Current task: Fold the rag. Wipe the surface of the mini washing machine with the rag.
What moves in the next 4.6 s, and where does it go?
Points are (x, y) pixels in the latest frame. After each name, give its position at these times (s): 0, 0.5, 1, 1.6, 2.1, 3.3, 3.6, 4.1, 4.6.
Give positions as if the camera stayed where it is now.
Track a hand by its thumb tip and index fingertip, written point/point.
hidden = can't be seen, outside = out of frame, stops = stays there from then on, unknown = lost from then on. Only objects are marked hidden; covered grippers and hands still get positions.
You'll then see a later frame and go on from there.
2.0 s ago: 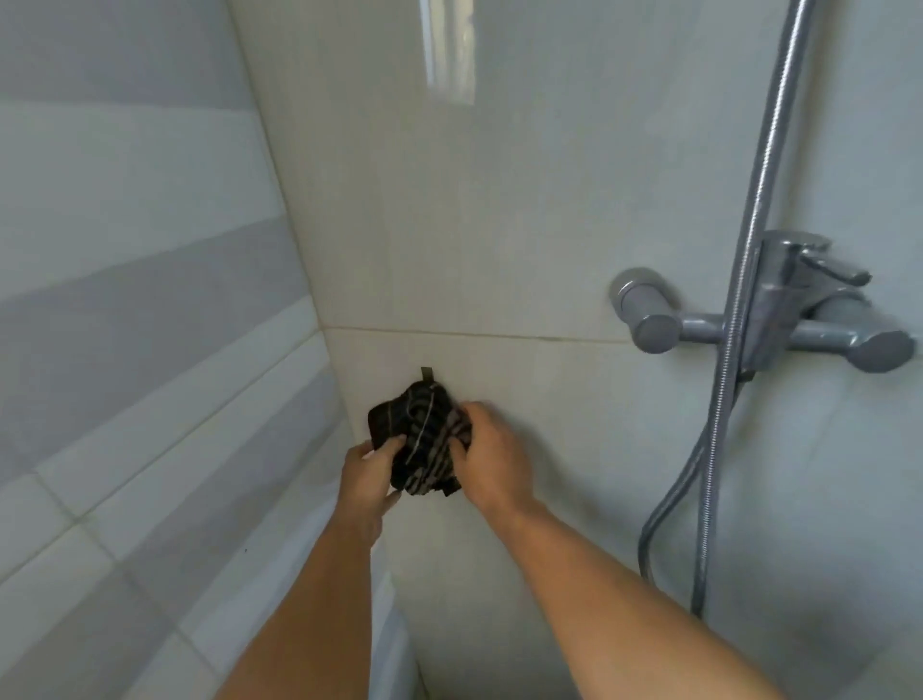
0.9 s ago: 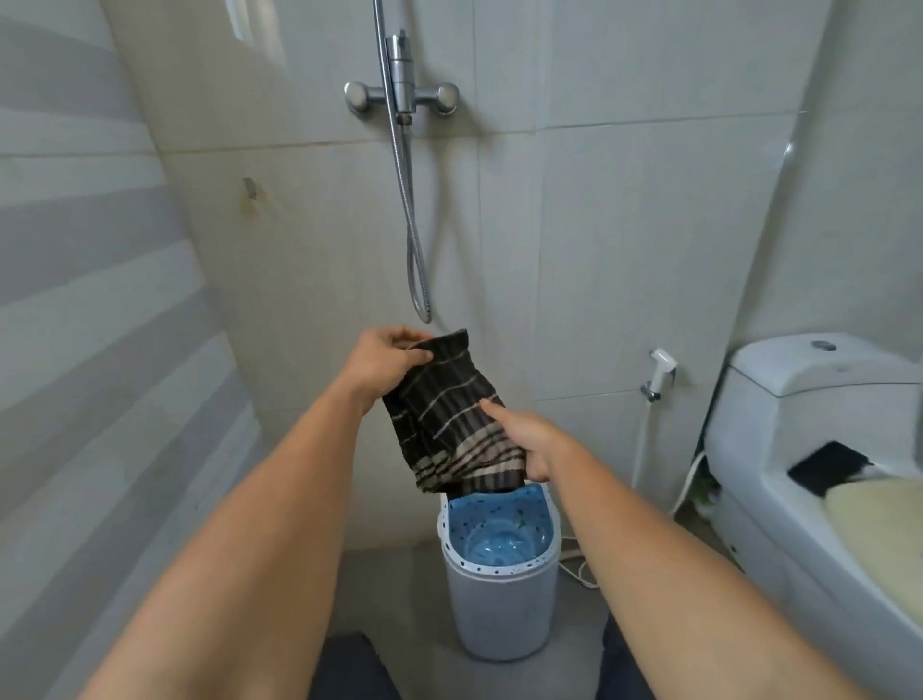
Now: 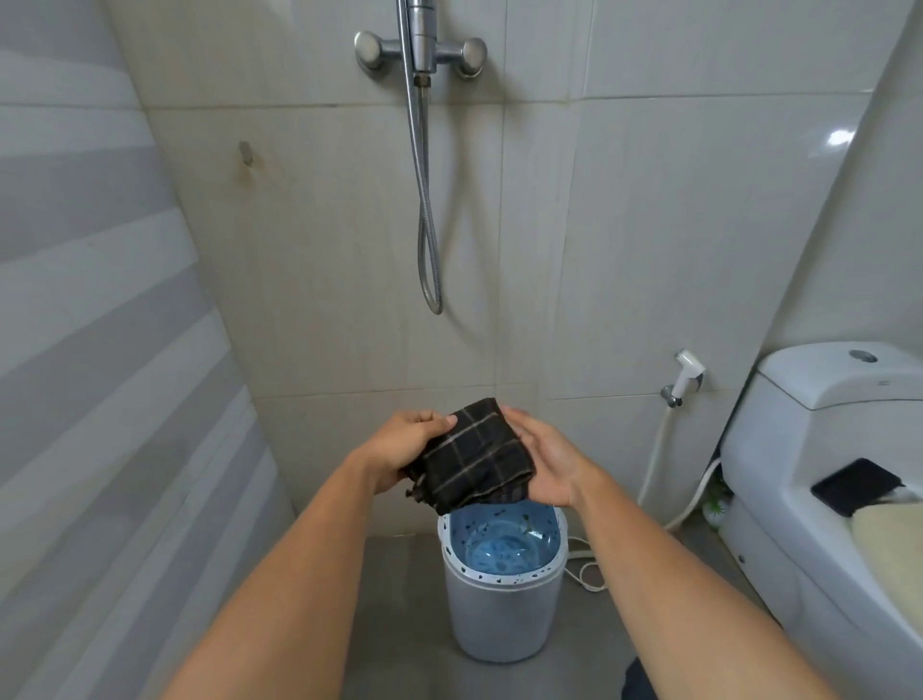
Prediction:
dark plaid rag: (472, 458) (477, 460) (476, 460) (503, 545) (445, 462) (448, 462) (446, 475) (466, 462) (467, 463)
left hand: (456, 422)/(456, 438) (473, 430)/(478, 425) (495, 468)/(470, 450) (448, 536)/(442, 544) (436, 524)/(444, 527) stops
right hand: (490, 417)/(469, 436) (488, 423)/(480, 429) (484, 435)/(478, 446) (493, 536)/(499, 532) (445, 468)/(448, 459) (461, 472)/(454, 464) (461, 482)/(452, 477) (477, 473)/(471, 463) (474, 483)/(469, 466)

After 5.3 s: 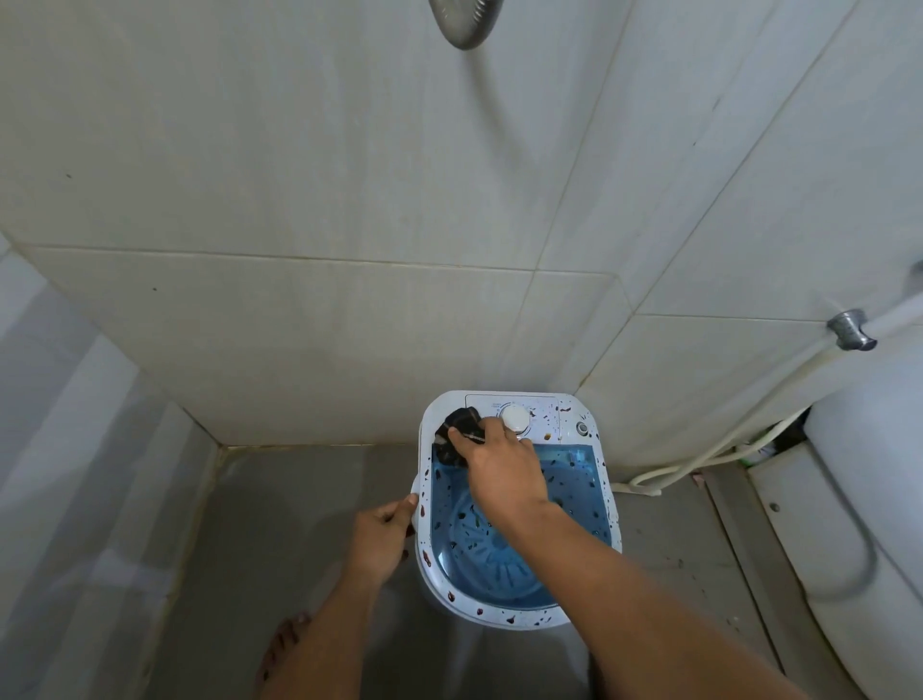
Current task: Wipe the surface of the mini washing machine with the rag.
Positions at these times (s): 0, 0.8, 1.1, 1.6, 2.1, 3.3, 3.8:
dark plaid rag: (459, 433) (459, 439) (540, 395) (555, 451) (461, 424) (500, 448) (445, 437)
right hand: (482, 466)/(454, 420) (470, 447)/(444, 414) (555, 414)/(540, 377) (586, 471)/(548, 431) (490, 458)/(473, 421) (532, 474)/(524, 442) (480, 455)/(469, 422)

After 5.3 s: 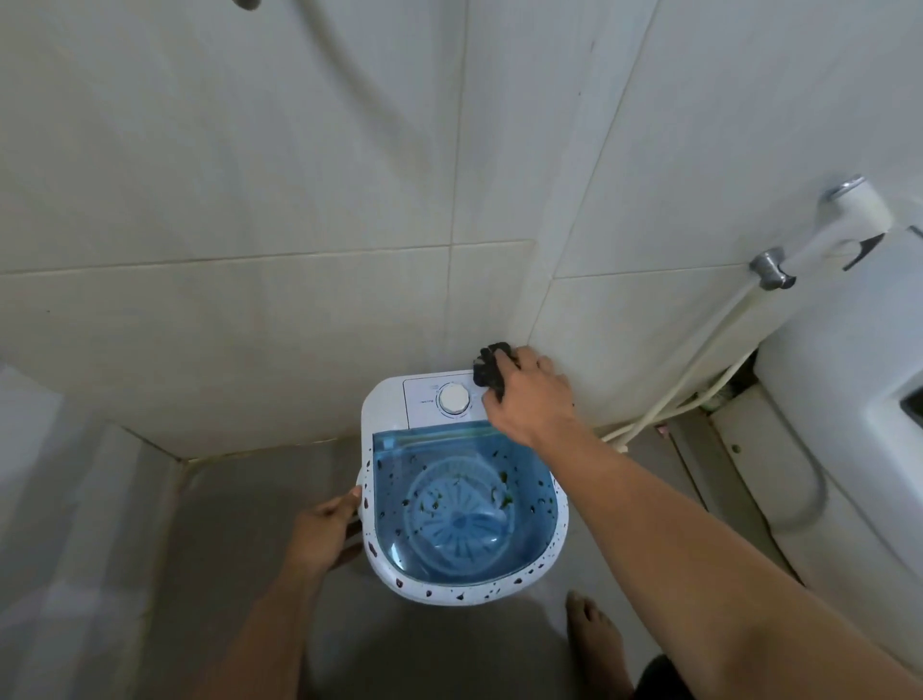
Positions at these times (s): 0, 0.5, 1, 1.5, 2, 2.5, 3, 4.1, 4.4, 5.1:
dark plaid rag: (493, 367) (497, 381) (540, 402) (523, 381) (512, 382) (519, 388) (511, 400) (481, 397) (534, 383) (554, 415)
right hand: (491, 392)/(502, 360) (503, 400)/(502, 368) (541, 400)/(534, 377) (529, 374)/(521, 354) (525, 403)/(521, 362) (543, 409)/(526, 368) (532, 425)/(517, 396) (503, 427)/(493, 398) (538, 392)/(521, 373) (528, 412)/(533, 404)

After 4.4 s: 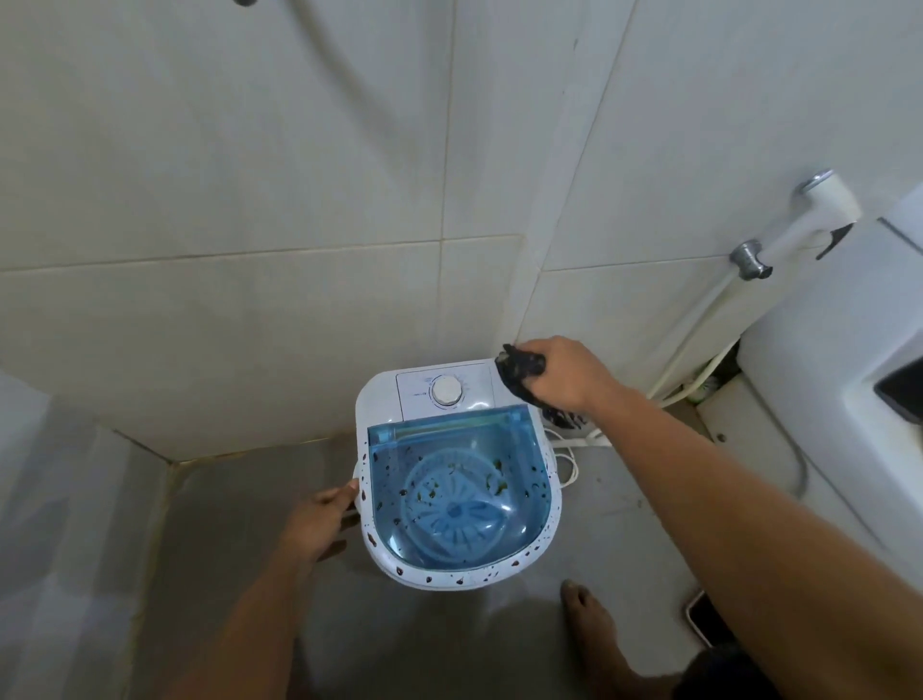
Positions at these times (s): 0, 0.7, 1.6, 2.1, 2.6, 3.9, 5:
dark plaid rag: (524, 374) (544, 405) (591, 491) (560, 474) (535, 564) (394, 561) (360, 573)
left hand: (359, 482)/(366, 495) (358, 483)/(361, 498) (357, 482)/(364, 497) (358, 480)/(365, 495) (358, 480)/(366, 492) (360, 481)/(368, 494) (305, 467)/(367, 496)
right hand: (528, 381)/(511, 365) (518, 402)/(524, 394) (583, 469)/(580, 448) (554, 462)/(559, 440) (523, 570)/(546, 533) (404, 603)/(395, 553) (354, 575)/(343, 552)

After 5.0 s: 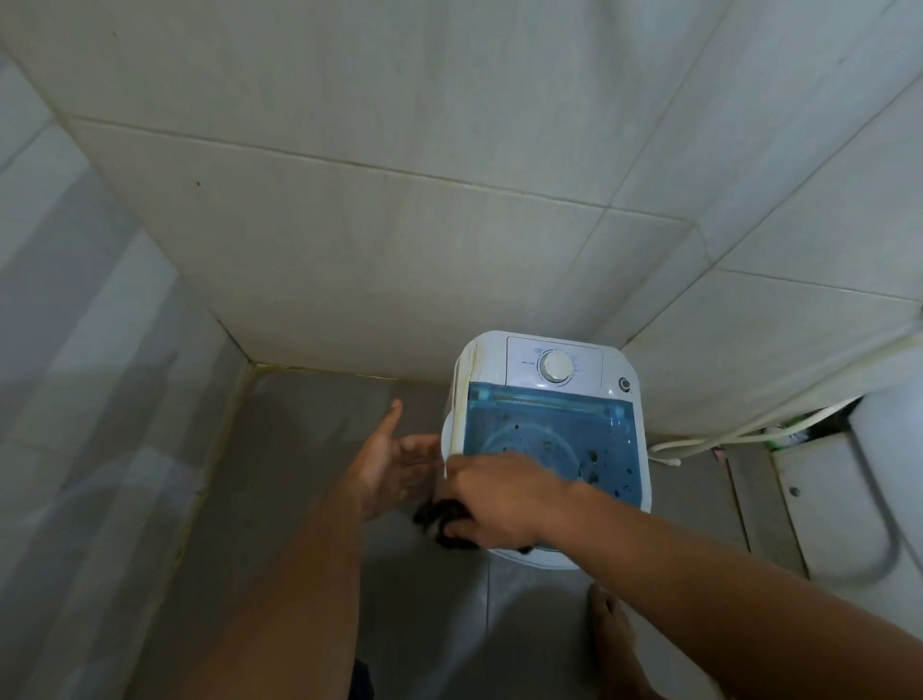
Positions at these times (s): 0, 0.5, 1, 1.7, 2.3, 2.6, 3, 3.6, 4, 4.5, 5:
dark plaid rag: (448, 521) (461, 329) (477, 288) (487, 330) (464, 353) (439, 478) (444, 465) (450, 500) (516, 379) (551, 413) (556, 424)
left hand: (403, 403)/(453, 447) (402, 402)/(451, 445) (392, 397)/(447, 448) (395, 397)/(448, 445) (391, 396)/(450, 446) (396, 398)/(457, 448) (394, 396)/(462, 450) (403, 398)/(463, 451) (414, 403)/(459, 444) (449, 438)/(453, 449) (448, 438)/(453, 451)
right hand: (444, 521)/(433, 495) (464, 335)/(473, 313) (488, 304)/(484, 271) (501, 335)/(485, 306) (489, 371)/(460, 340) (471, 479)/(438, 467) (476, 481)/(443, 458) (474, 514)/(441, 502) (537, 399)/(518, 367) (574, 442)/(559, 406) (574, 449)/(559, 412)

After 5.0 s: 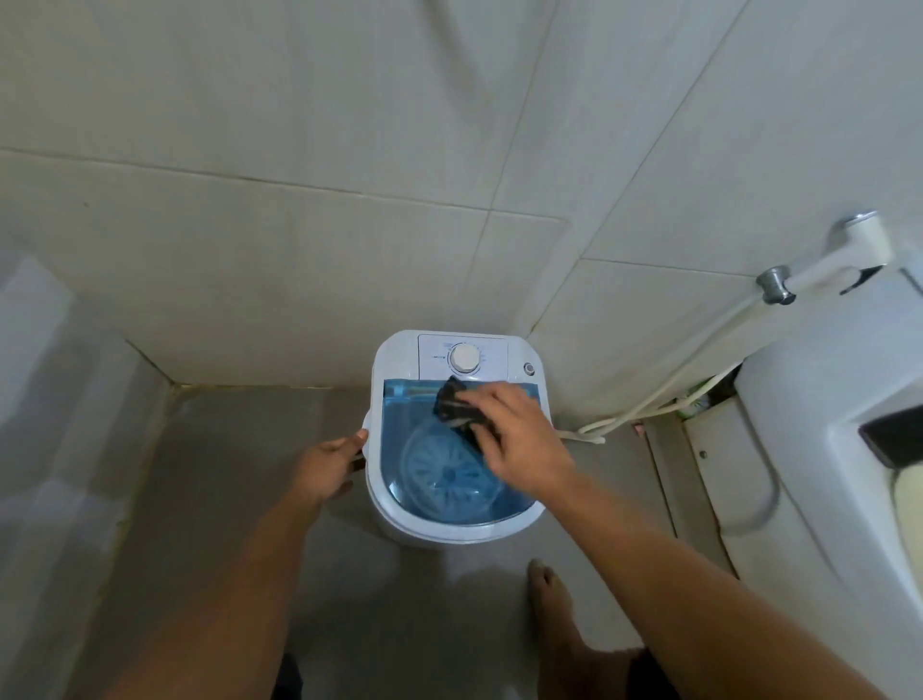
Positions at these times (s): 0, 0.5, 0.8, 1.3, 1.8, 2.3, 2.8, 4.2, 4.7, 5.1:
dark plaid rag: (460, 408) (433, 492) (529, 428) (543, 422) (523, 490) (365, 561) (460, 505) (385, 451) (463, 442) (466, 496)
left hand: (367, 433)/(372, 446) (367, 434)/(373, 445) (367, 432)/(375, 443) (367, 432)/(373, 444) (368, 433)/(377, 447) (370, 433)/(374, 447) (368, 435)/(372, 446) (316, 397)/(375, 453) (345, 410)/(380, 449) (350, 410)/(375, 445)
right hand: (478, 429)/(463, 397) (448, 517)/(430, 482) (535, 450)/(533, 420) (547, 442)/(552, 411) (518, 523)/(524, 491) (371, 599)/(355, 566) (476, 542)/(465, 497) (388, 487)/(369, 459) (481, 463)/(468, 420) (467, 533)/(442, 513)

